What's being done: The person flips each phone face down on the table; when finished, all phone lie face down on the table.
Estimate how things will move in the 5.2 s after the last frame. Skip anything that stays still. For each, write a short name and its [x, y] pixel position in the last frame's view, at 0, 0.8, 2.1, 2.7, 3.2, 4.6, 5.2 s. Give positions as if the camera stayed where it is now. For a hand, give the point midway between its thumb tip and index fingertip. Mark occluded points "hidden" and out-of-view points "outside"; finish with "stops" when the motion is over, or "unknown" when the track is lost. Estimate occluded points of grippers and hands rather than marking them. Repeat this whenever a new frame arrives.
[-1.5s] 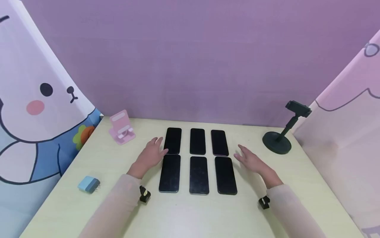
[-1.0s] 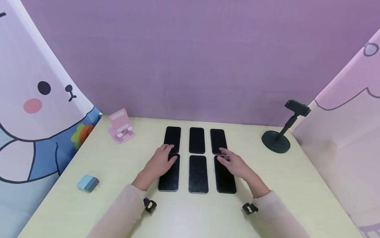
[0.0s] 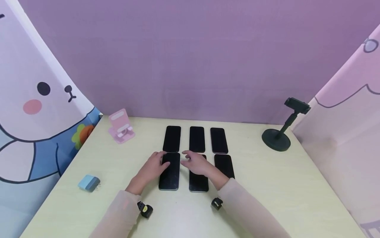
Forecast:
blue-backed phone: [170, 172] [170, 172] [173, 165] [172, 165] [167, 168] [166, 173] [164, 170]
left hand: [166, 158] [164, 160] [170, 153] [169, 150] [164, 149] [161, 158] [185, 159]
right hand: [180, 157] [176, 161] [174, 151] [171, 152] [170, 159] [171, 161] [198, 159]

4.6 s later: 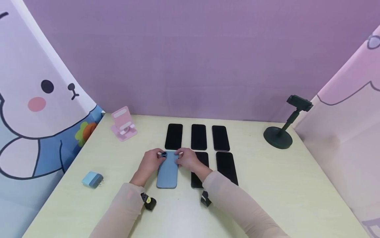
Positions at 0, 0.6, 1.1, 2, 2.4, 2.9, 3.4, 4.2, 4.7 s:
white-backed phone: [197, 176] [197, 176] [200, 170] [200, 170] [200, 168] [201, 166] [201, 166] [198, 167] [197, 168]
left hand: [163, 156] [187, 156] [193, 158] [193, 158] [195, 157] [198, 153] [198, 151] [193, 150] [191, 154]
right hand: [173, 159] [200, 157] [204, 159] [204, 158] [203, 154] [200, 150] [200, 150] [197, 157] [199, 159]

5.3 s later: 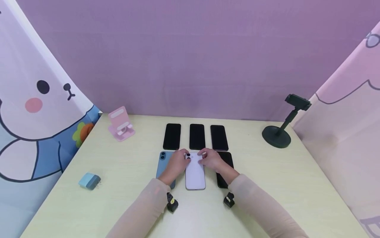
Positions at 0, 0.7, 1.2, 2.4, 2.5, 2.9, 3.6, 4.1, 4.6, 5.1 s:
black phone: [223, 177] [223, 177] [226, 169] [226, 168] [226, 167] [225, 166] [226, 166] [219, 171] stops
left hand: [188, 156] [211, 156] [216, 158] [219, 157] [221, 156] [222, 151] [221, 151] [215, 154] stops
right hand: [197, 159] [222, 153] [228, 159] [228, 151] [227, 150] [225, 149] [224, 149] [219, 156] [222, 159] [223, 158]

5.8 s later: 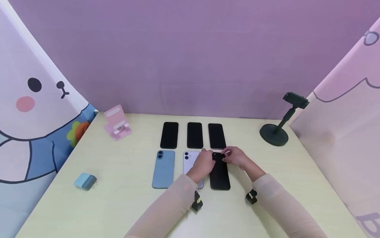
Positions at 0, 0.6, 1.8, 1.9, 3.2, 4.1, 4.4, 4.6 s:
left hand: [212, 159] [212, 157] [212, 142] [212, 142] [214, 141] [218, 134] stops
right hand: [222, 158] [222, 159] [221, 142] [221, 142] [222, 136] stops

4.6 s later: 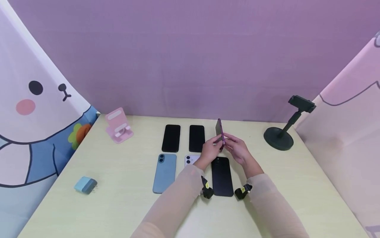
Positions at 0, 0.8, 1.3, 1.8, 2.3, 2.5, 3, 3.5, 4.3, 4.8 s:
pink-backed phone: [220, 133] [218, 133] [216, 134] [216, 138] [216, 140] [216, 140] [216, 141] [217, 138] stops
left hand: [221, 138] [218, 136] [216, 137] [214, 144] [213, 146] [214, 146] [213, 149] [199, 142] [191, 145] [191, 146]
right hand: [223, 137] [220, 141] [219, 144] [221, 146] [222, 148] [222, 148] [222, 149] [212, 145] [200, 147] [201, 146]

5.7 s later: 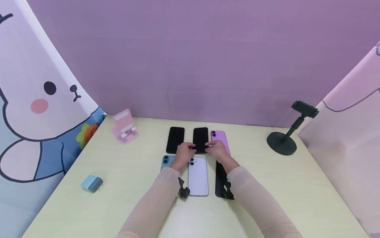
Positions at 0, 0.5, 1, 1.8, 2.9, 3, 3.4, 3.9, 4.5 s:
left hand: [194, 148] [194, 148] [197, 147] [203, 141] [201, 140] [201, 139] [198, 139] [194, 144] [192, 145]
right hand: [204, 148] [204, 147] [205, 144] [206, 140] [204, 143] [204, 144] [201, 147] [201, 150] [200, 151]

